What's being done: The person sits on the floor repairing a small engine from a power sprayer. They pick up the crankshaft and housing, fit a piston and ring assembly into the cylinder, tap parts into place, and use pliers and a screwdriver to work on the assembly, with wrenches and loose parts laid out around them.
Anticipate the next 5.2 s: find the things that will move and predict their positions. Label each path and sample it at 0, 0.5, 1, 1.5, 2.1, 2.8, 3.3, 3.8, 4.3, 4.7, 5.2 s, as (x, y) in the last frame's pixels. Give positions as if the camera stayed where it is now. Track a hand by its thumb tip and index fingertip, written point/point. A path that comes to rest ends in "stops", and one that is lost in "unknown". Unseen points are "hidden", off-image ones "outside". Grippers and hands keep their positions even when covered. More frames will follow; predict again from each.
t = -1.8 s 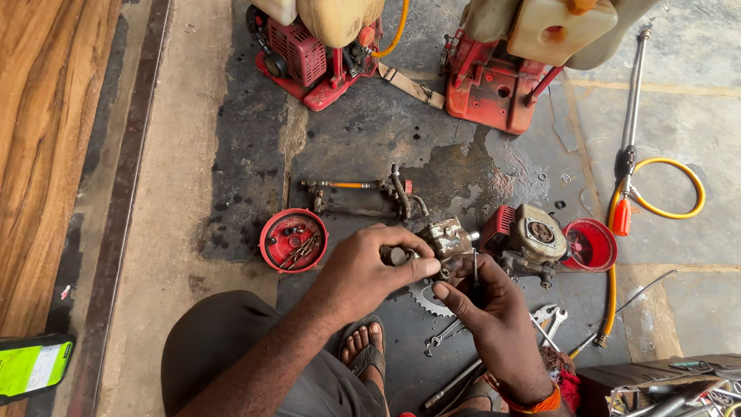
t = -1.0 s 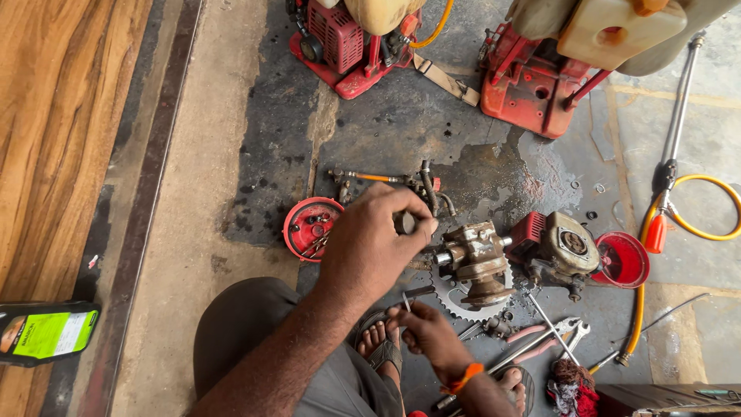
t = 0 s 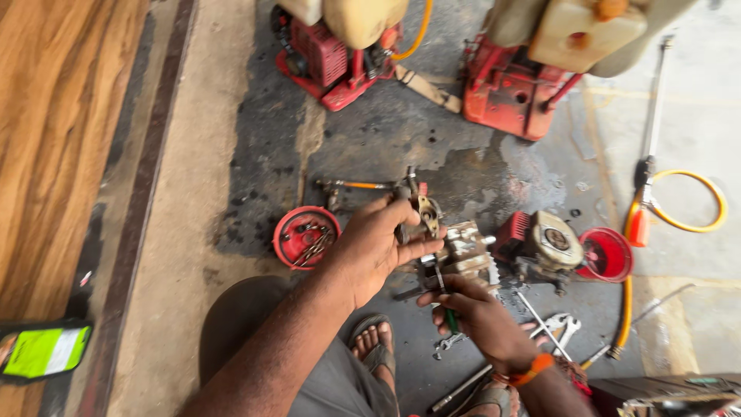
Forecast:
metal pump cylinder housing: (419, 218) (496, 257) (505, 289) (514, 320) (488, 340) (489, 322) (490, 318) (489, 334) (508, 309) (547, 314) (564, 314)
small green-handled screwdriver: (447, 303) (569, 326) (606, 331) (554, 354) (523, 345) (521, 334) (520, 330) (519, 334) (479, 351) (462, 358) (462, 358)
left hand: (412, 210)/(423, 206) (481, 227)/(499, 231) (514, 241)/(531, 286) (533, 273)/(510, 307) (534, 283)/(503, 298) (508, 272)/(489, 297) (511, 268)/(491, 293) (511, 279)/(496, 307) (526, 267)/(500, 295) (574, 270)/(542, 298) (592, 272)/(554, 296)
right hand: (443, 295)/(428, 283) (567, 318)/(533, 291) (570, 327)/(562, 318) (518, 357)/(519, 324) (507, 359)/(499, 320) (500, 347)/(503, 301) (505, 341)/(508, 299) (500, 355)/(505, 316) (488, 350)/(491, 341) (554, 381)/(591, 385) (551, 357)/(566, 354)

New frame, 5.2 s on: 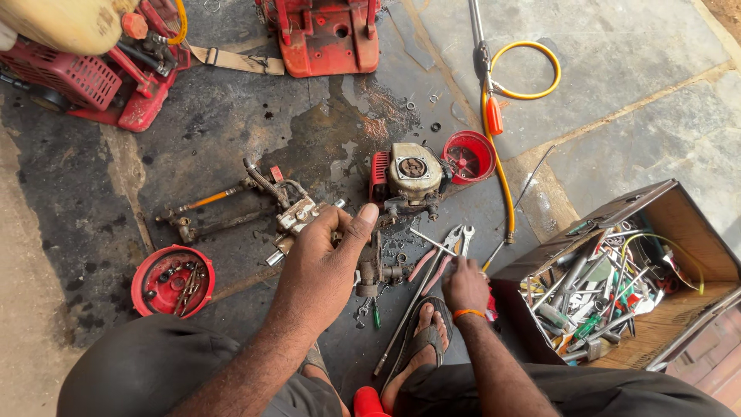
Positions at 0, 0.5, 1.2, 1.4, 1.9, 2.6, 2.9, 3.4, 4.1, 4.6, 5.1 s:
metal pump cylinder housing: (367, 264) (351, 252) (337, 283) (319, 278) (315, 273) (330, 276) (329, 277) (325, 279) (317, 283) (309, 286) (317, 275)
pink-handled pliers: (441, 255) (443, 249) (522, 223) (435, 309) (363, 344) (357, 367) (359, 371) (361, 365) (366, 356) (376, 332) (408, 331)
left hand: (370, 212)/(360, 247) (352, 206)/(341, 244) (335, 216)/(331, 260) (329, 224)/(322, 259) (336, 235)/(313, 256) (348, 240)/(326, 265) (354, 245)/(330, 269) (346, 240)/(324, 267) (356, 247)/(326, 271) (270, 190)/(271, 214) (317, 222)/(330, 239)
right hand: (448, 270)/(460, 260) (443, 247)/(452, 255) (525, 211)/(504, 205) (460, 285)/(447, 273) (405, 348)/(398, 334) (409, 353)/(396, 347) (411, 357)/(394, 348) (412, 350)/(405, 359) (406, 350)/(388, 330) (418, 355)/(403, 335) (438, 351)/(420, 321)

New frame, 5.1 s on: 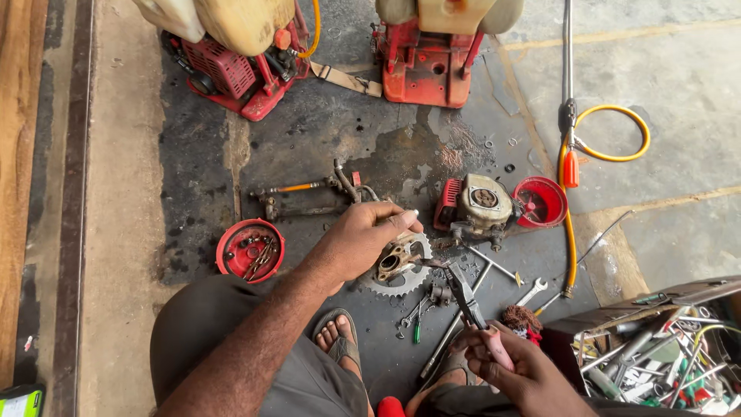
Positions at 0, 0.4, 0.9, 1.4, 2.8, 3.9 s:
metal pump cylinder housing: (394, 259) (400, 282) (402, 265) (402, 281) (417, 288) (414, 282)
pink-handled pliers: (476, 317) (484, 309) (500, 297) (504, 304) (537, 331) (539, 316)
left hand: (407, 213)/(410, 233) (428, 254)/(430, 271) (421, 240)/(425, 247) (431, 264)/(426, 245) (422, 245)/(447, 257) (416, 219)/(443, 252)
right hand: (482, 366)/(467, 335) (481, 341)/(475, 295) (492, 311)/(479, 310) (500, 317)/(487, 319) (514, 323)/(532, 311) (523, 328)/(537, 302)

